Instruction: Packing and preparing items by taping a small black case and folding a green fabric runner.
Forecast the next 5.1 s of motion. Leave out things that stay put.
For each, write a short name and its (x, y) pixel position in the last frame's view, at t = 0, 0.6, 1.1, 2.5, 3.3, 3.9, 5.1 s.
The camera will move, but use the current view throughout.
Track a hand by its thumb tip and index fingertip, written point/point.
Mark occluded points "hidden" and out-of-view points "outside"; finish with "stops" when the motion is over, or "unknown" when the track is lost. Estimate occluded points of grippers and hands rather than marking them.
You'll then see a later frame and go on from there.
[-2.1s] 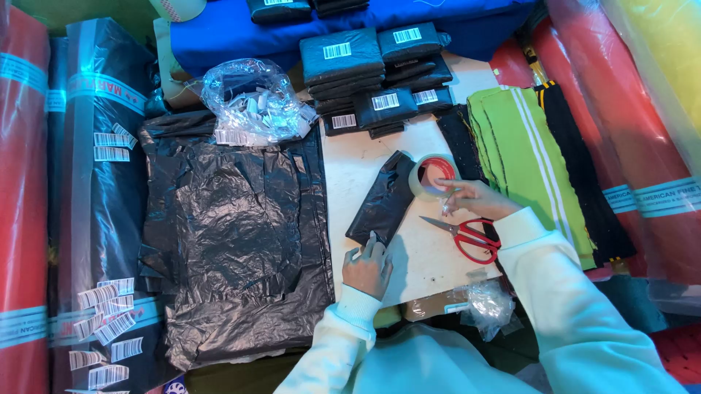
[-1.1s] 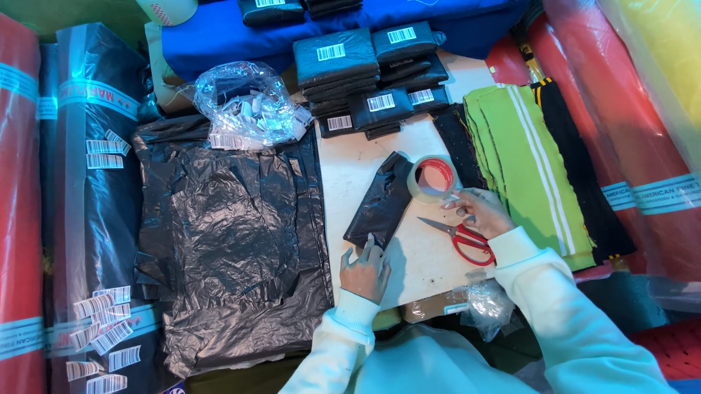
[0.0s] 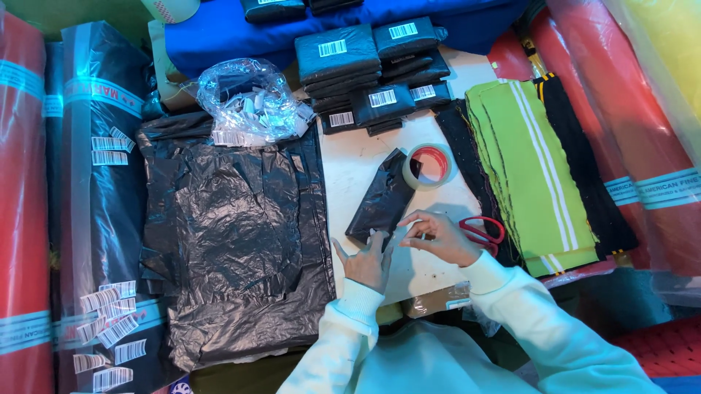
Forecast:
left hand: (384, 252)/(388, 243) (392, 257)/(388, 258) (395, 263)/(387, 261) (392, 259)/(387, 243) (391, 260)/(386, 241) (387, 261)/(377, 218) (388, 261)/(384, 226)
right hand: (402, 242)/(398, 225) (410, 237)/(401, 228) (451, 182)/(460, 170) (392, 246)/(392, 235) (394, 236)/(393, 236) (430, 202)/(426, 205) (430, 189)/(424, 195)

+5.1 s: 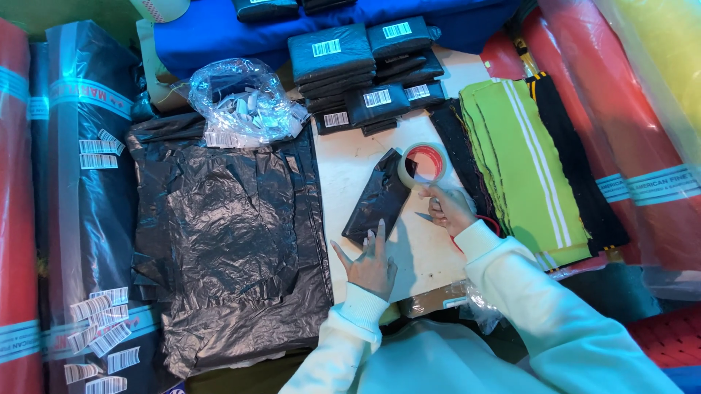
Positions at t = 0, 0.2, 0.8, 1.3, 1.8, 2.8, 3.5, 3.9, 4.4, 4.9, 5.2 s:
red-handled scissors: (459, 228) (459, 228) (457, 230) (463, 239) (457, 222) (443, 219) (419, 242) (444, 225) stops
left hand: (388, 262)/(383, 226) (389, 263)/(383, 228) (390, 259)/(382, 242) (387, 260)/(379, 242) (387, 258)/(381, 242) (388, 260)/(384, 238) (389, 258)/(386, 240) (390, 260)/(392, 240) (391, 262)/(391, 239) (388, 262)/(389, 236) (378, 263)/(382, 231)
right hand: (428, 189)/(422, 195) (425, 190)/(421, 196) (466, 243)/(459, 226) (459, 256)/(464, 236) (446, 229)/(451, 233) (434, 226)/(437, 233) (422, 257)/(428, 239) (458, 244)/(461, 215) (393, 238)/(385, 239) (389, 236)/(390, 239) (395, 230)/(395, 204)

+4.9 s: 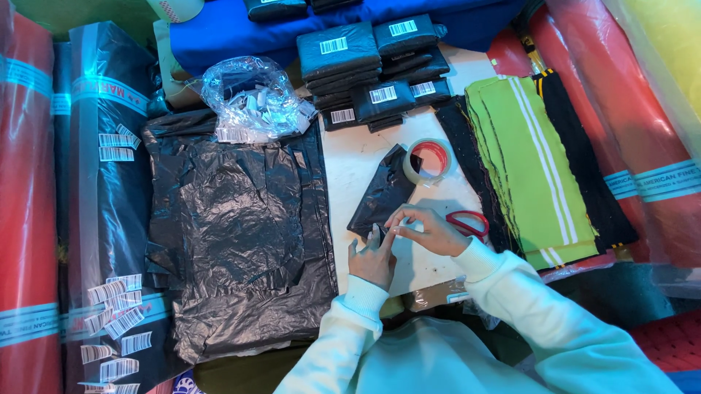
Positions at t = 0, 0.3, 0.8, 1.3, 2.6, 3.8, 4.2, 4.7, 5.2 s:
left hand: (392, 255)/(393, 230) (382, 256)/(386, 224) (370, 238)/(372, 233) (378, 236)/(367, 233) (381, 235)/(359, 230) (379, 239)/(354, 225) (382, 238)/(354, 223) (361, 232)/(353, 231) (355, 233)/(355, 233)
right hand: (393, 228)/(393, 231) (398, 223)/(399, 197) (389, 237)/(382, 214) (390, 237)/(381, 224) (384, 227)/(383, 227) (374, 222)/(380, 224) (371, 218)/(379, 221) (393, 197)/(392, 183) (390, 214)/(394, 187)

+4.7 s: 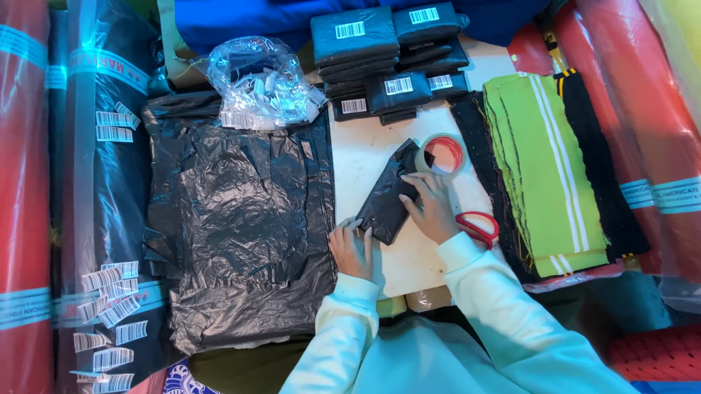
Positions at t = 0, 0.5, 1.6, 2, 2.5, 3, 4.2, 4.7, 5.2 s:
black plastic-wrapped packet: (390, 192) (396, 193) (377, 210) (380, 202) (380, 207) (386, 205) (387, 205) (387, 205) (373, 212)
left hand: (368, 229)/(358, 227) (361, 230)/(361, 230) (335, 223)/(324, 204) (384, 215)/(372, 186) (392, 216)/(396, 188) (409, 212)/(407, 199) (369, 180)/(354, 173) (409, 211)/(405, 198) (397, 213)/(391, 207)
right hand: (402, 195)/(402, 180) (398, 212)/(405, 184) (390, 217)/(397, 198) (384, 213)/(388, 181) (396, 215)/(401, 184) (411, 207)/(409, 188) (348, 195)/(341, 189) (417, 204)/(413, 181) (406, 211)/(409, 184)

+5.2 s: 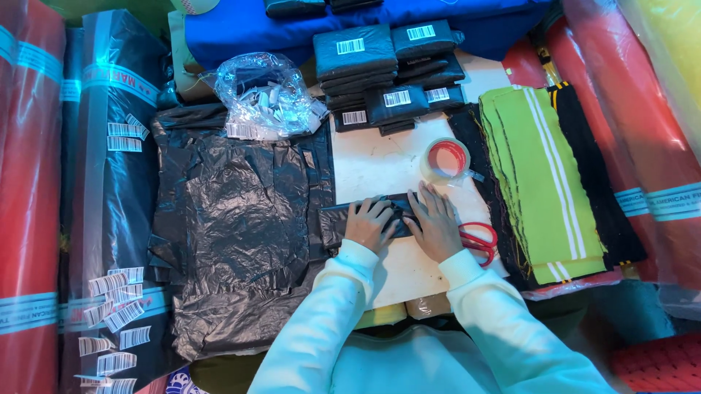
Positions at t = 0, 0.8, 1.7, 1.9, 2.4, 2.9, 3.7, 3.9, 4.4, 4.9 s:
black plastic-wrapped packet: (372, 220) (365, 220) (358, 223) (357, 225) (355, 227) stops
left hand: (395, 221)/(389, 215) (385, 222)/(380, 218) (380, 227)/(377, 221) (380, 226)/(375, 221) (381, 226)/(375, 222) (382, 226)/(377, 222) (383, 225)/(380, 217) (383, 224)/(380, 212) (383, 225)/(380, 217) (380, 228)/(378, 220)
right hand: (404, 219)/(407, 193) (406, 221)/(416, 194) (390, 204)/(397, 191) (388, 204)/(394, 203) (396, 212)/(398, 217) (397, 217)/(395, 218) (395, 225)/(387, 219) (398, 227)/(391, 219) (394, 242)/(390, 225) (396, 225)/(400, 224)

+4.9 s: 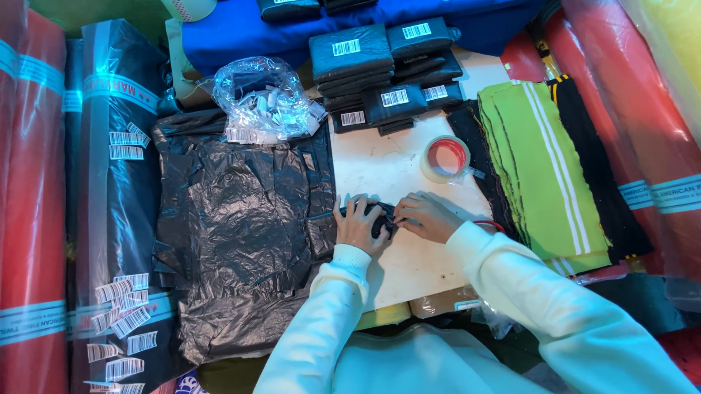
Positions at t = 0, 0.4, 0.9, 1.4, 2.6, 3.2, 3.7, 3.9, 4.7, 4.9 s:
black plastic-wrapped packet: (353, 229) (353, 228) (352, 227) (353, 226) (358, 221) (370, 193) stops
left hand: (381, 228)/(378, 219) (381, 226)/(378, 220) (382, 232)/(377, 219) (383, 228)/(379, 222) (384, 234)/(381, 224) (382, 234)/(384, 231) (388, 236)/(387, 231) (383, 239)/(384, 229) (381, 238)/(377, 235) (379, 239)/(374, 237)
right hand: (397, 224)/(401, 223) (387, 212)/(389, 213) (386, 210)/(385, 204) (400, 208)/(403, 202) (403, 221)/(406, 211) (395, 237)/(398, 228) (393, 237)/(391, 229) (392, 235)/(388, 224) (371, 219)/(369, 194) (373, 220)/(368, 196)

